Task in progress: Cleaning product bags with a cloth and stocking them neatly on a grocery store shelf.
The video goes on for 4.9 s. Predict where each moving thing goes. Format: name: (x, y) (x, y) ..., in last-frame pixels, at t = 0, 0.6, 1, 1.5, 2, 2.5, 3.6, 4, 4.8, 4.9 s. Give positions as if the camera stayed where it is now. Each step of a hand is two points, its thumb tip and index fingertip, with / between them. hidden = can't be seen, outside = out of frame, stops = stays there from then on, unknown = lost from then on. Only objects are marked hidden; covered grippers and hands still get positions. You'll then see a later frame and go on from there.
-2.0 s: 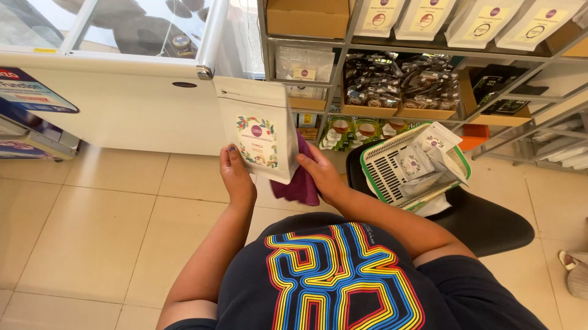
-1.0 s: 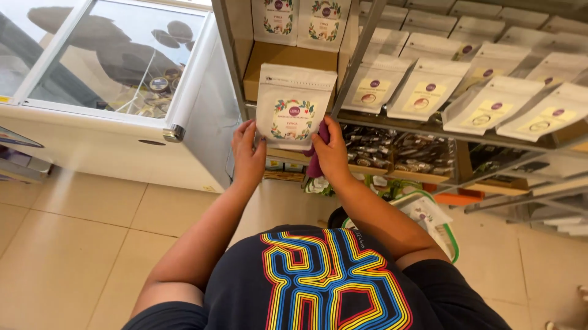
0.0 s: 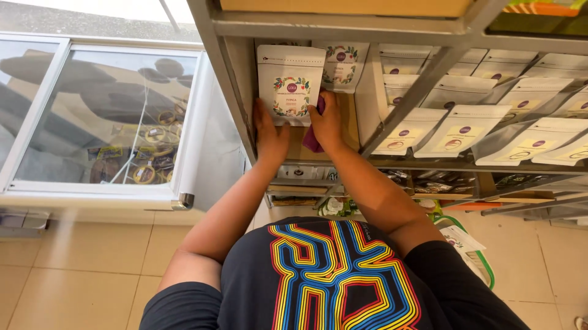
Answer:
purple cleaning cloth: (313, 130) (307, 120) (313, 113) (326, 144) (344, 187) (360, 263) (447, 299) (445, 274) outside outside
white pouch with floral label: (290, 86) (286, 91) (281, 89) (276, 79) stops
white pouch with floral label: (484, 280) (484, 280) (484, 280) (484, 280) (484, 280) (484, 280) (484, 280) (475, 259) outside outside
left hand: (286, 123)/(258, 99) (296, 142)/(282, 112) (298, 141)/(282, 114) (301, 139)/(307, 130) (326, 191)/(329, 179) (340, 269)/(345, 257) (455, 326)/(452, 315) (460, 324)/(456, 313) outside/(456, 296) outside/(453, 314)
right hand: (309, 106)/(318, 95) (303, 101)/(313, 90) (318, 116)/(324, 90) (344, 144)/(344, 115) (370, 181)/(367, 171) (387, 258)/(383, 245) (452, 294)/(447, 280) (453, 274)/(450, 258) outside outside

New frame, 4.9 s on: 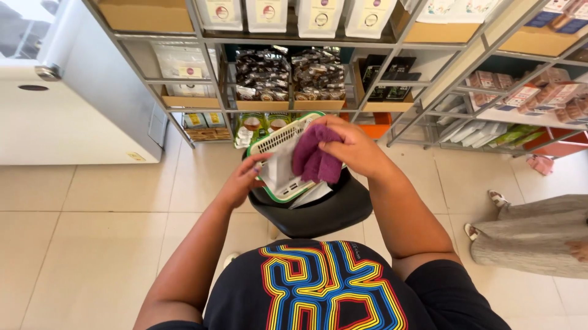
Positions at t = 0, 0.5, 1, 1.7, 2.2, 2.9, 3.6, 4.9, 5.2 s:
purple cleaning cloth: (317, 154) (205, 174) (167, 155) (142, 149) (162, 135) (168, 136) (216, 147) (151, 162) (204, 154)
white pouch with floral label: (285, 163) (194, 177) (155, 157) (160, 165) (158, 159) (150, 148) (160, 148) (144, 141) (139, 145)
left hand: (261, 168)/(268, 155) (218, 188)/(233, 190) (166, 178)/(187, 175) (176, 178)/(197, 177) (170, 172)/(192, 171) (165, 170)/(187, 166) (164, 163)/(188, 164) (140, 153)/(162, 149) (137, 151)/(167, 146)
right hand: (323, 146)/(311, 137) (206, 164)/(187, 156) (193, 139)/(193, 108) (134, 152)/(111, 112) (152, 160)/(143, 129) (156, 160)/(152, 131) (204, 144)/(211, 125) (155, 179)/(152, 155) (212, 148)/(206, 133)

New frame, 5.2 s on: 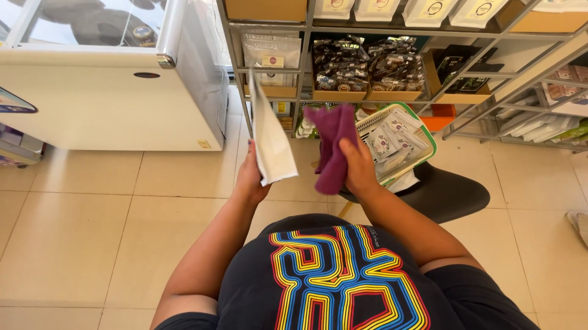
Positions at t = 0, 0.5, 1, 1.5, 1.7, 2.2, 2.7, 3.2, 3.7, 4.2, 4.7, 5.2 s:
purple cleaning cloth: (333, 147) (309, 195) (320, 120) (319, 133) (327, 133) (340, 136) (282, 161) (309, 138) (296, 136) (277, 163) (308, 82) (296, 21)
white pouch with floral label: (270, 136) (338, 144) (341, 162) (356, 181) (352, 179) (278, 129) (296, 142) (291, 148) (278, 141) (244, 111) (281, 48) outside
left hand: (249, 142)/(271, 138) (308, 155)/(299, 129) (319, 207)/(303, 133) (325, 225)/(335, 150) (326, 212)/(342, 159) (251, 152)/(268, 139) (270, 165)/(287, 152) (270, 160)/(290, 151) (260, 157)/(279, 146) (278, 153)/(241, 128) (278, 108)/(271, 76) (255, 33)/(250, 34)
right hand: (345, 140)/(333, 126) (335, 134)/(312, 134) (332, 137)/(318, 132) (336, 139)/(322, 130) (338, 137)/(325, 128) (357, 139)/(338, 135) (283, 171)/(268, 134) (295, 148)/(303, 105) (289, 143)/(297, 102) (262, 164)/(272, 122) (308, 55)/(308, 47) outside

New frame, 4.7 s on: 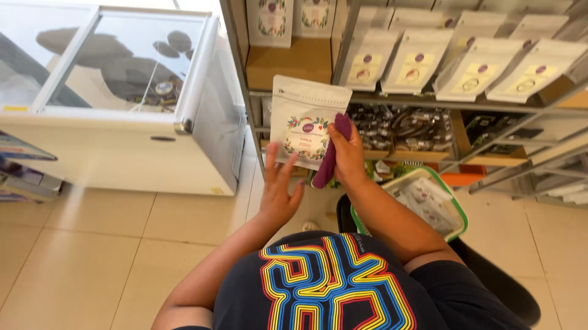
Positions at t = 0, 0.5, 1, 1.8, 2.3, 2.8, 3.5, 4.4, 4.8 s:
purple cleaning cloth: (332, 151) (319, 86) (326, 64) (308, 94) (309, 96) (309, 95) (288, 100) (350, 155) (357, 201)
white pouch with floral label: (306, 124) (292, 70) (316, 43) (322, 36) (317, 41) (314, 44) (308, 52) stops
left hand: (300, 181)/(295, 154) (277, 95)/(273, 95) (295, 66)/(287, 68) (289, 62)/(296, 43) (280, 64)/(289, 47) (281, 75)/(288, 48) (274, 100)/(273, 86) (339, 155)/(344, 153) (335, 191)/(344, 194)
right hand: (332, 126)/(333, 117) (315, 66)/(316, 61) (323, 69)/(343, 40) (302, 81)/(314, 59) (304, 80)/(314, 58) (307, 75)/(314, 60) (275, 97)/(280, 81) (363, 151)/(362, 142) (371, 196)/(371, 187)

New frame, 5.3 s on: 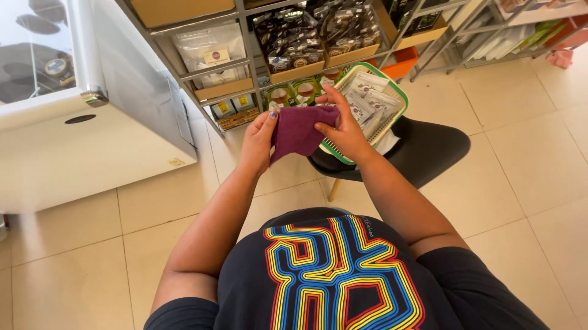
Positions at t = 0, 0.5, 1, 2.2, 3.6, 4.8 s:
purple cleaning cloth: (301, 131) (366, 128) (398, 119) (385, 124) (370, 164) (365, 136)
white pouch with floral label: hidden hidden hidden (376, 121) (362, 149) (333, 124)
left hand: (272, 115)/(284, 115) (342, 105)/(351, 108) (384, 130)/(383, 120) (367, 144)/(352, 126) (343, 152)/(355, 139) (328, 152)/(324, 138)
right hand: (315, 127)/(320, 92) (391, 128)/(385, 121) (407, 110)/(409, 98) (399, 121)/(390, 115) (397, 130)/(407, 95) (363, 157)/(352, 119)

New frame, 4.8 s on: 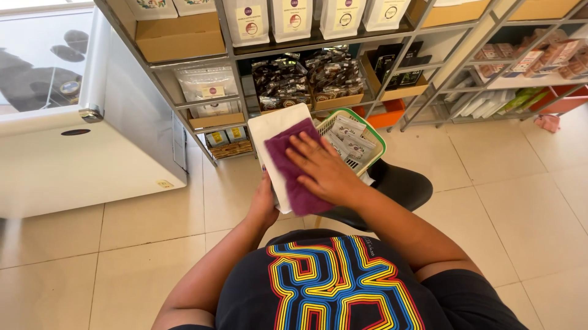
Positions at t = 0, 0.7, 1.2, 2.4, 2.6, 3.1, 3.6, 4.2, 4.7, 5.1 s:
purple cleaning cloth: (301, 165) (292, 154) (331, 171) (313, 165) (313, 159) (315, 208) (314, 169) (312, 152) (299, 151) (294, 160)
white pouch with floral label: (287, 154) (289, 144) (291, 154) (276, 151) (272, 150) (311, 148) (286, 143) (296, 174) (280, 161) (289, 159)
left hand: (278, 177)/(280, 165) (272, 172)/(280, 163) (261, 160)/(279, 156) (244, 165)/(262, 157) (241, 165)/(259, 156) (282, 161)/(273, 139) (285, 175)/(284, 158) (284, 187)/(297, 181) (269, 181)/(282, 175) (280, 185)/(285, 174)
right hand: (300, 182)/(290, 150) (271, 192)/(267, 152) (330, 153)/(313, 143) (302, 167)/(297, 141) (308, 162)/(304, 135) (315, 158)/(292, 159) (316, 166)/(316, 143) (290, 160)/(285, 128) (284, 170)/(276, 139) (278, 183)/(268, 152)

